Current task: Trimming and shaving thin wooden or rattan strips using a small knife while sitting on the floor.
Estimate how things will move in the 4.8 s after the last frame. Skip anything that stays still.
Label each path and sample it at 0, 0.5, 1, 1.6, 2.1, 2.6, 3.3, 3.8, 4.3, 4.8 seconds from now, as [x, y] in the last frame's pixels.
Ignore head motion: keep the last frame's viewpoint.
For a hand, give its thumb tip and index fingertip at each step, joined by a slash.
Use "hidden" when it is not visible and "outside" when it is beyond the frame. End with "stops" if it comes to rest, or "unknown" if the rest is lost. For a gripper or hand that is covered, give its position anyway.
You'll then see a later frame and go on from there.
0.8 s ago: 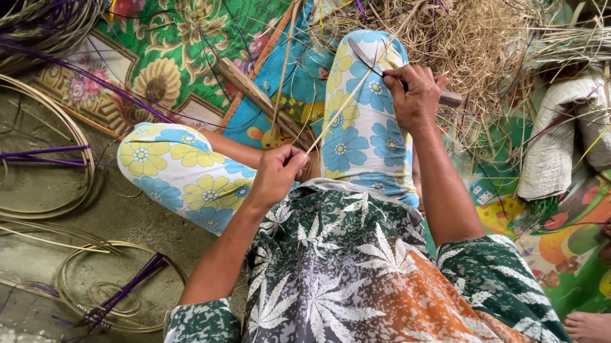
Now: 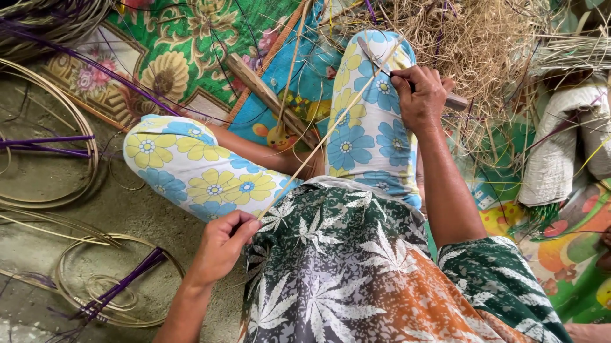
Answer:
small knife with wooden handle: [406, 82] [408, 78] [481, 64] [404, 82] [407, 80] stops
thin pale rattan strip: [323, 140] [314, 151] [293, 96] [386, 67] [380, 75] [370, 89] [350, 110] [341, 125] [345, 117] [379, 74]
left hand: [258, 225]/[261, 231] [228, 259]/[233, 260] [253, 187]/[253, 187] [373, 77]/[375, 75] [359, 96]/[366, 93] [335, 128]/[342, 128] [287, 183]/[291, 190] [272, 217]/[270, 221] [305, 179]/[290, 171] [368, 92]/[368, 95]
right hand: [391, 76]/[395, 76] [396, 71]/[398, 73] [471, 51]/[474, 51] [390, 83]/[394, 79] [391, 77]/[397, 73] [396, 72]/[400, 69] stops

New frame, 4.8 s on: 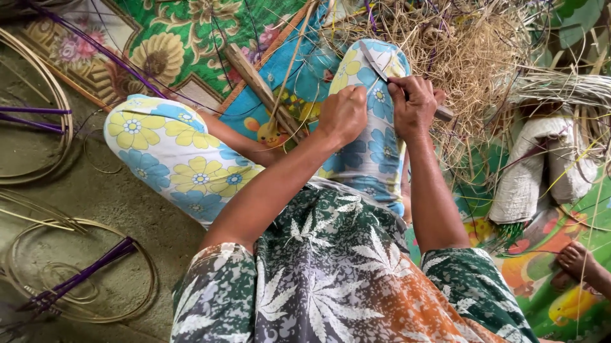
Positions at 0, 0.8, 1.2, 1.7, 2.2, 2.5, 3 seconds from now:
small knife with wooden handle: [399, 90] [402, 87] [414, 78] [398, 93] [402, 92] stops
thin pale rattan strip: [372, 83] [357, 107] [344, 111] [364, 94] [359, 102] [353, 108] [343, 118]
left hand: [360, 100]/[359, 103] [335, 138]/[332, 142] [321, 146]/[321, 152] [362, 95]/[362, 104] [355, 105]/[357, 114] [345, 117]/[347, 125] [317, 145]/[320, 150]
right hand: [386, 82]/[391, 81] [390, 80]/[395, 78] [409, 74]/[407, 72] [385, 89]/[390, 86] [388, 84]/[394, 82] [389, 83]/[395, 81] [390, 79]/[397, 80]

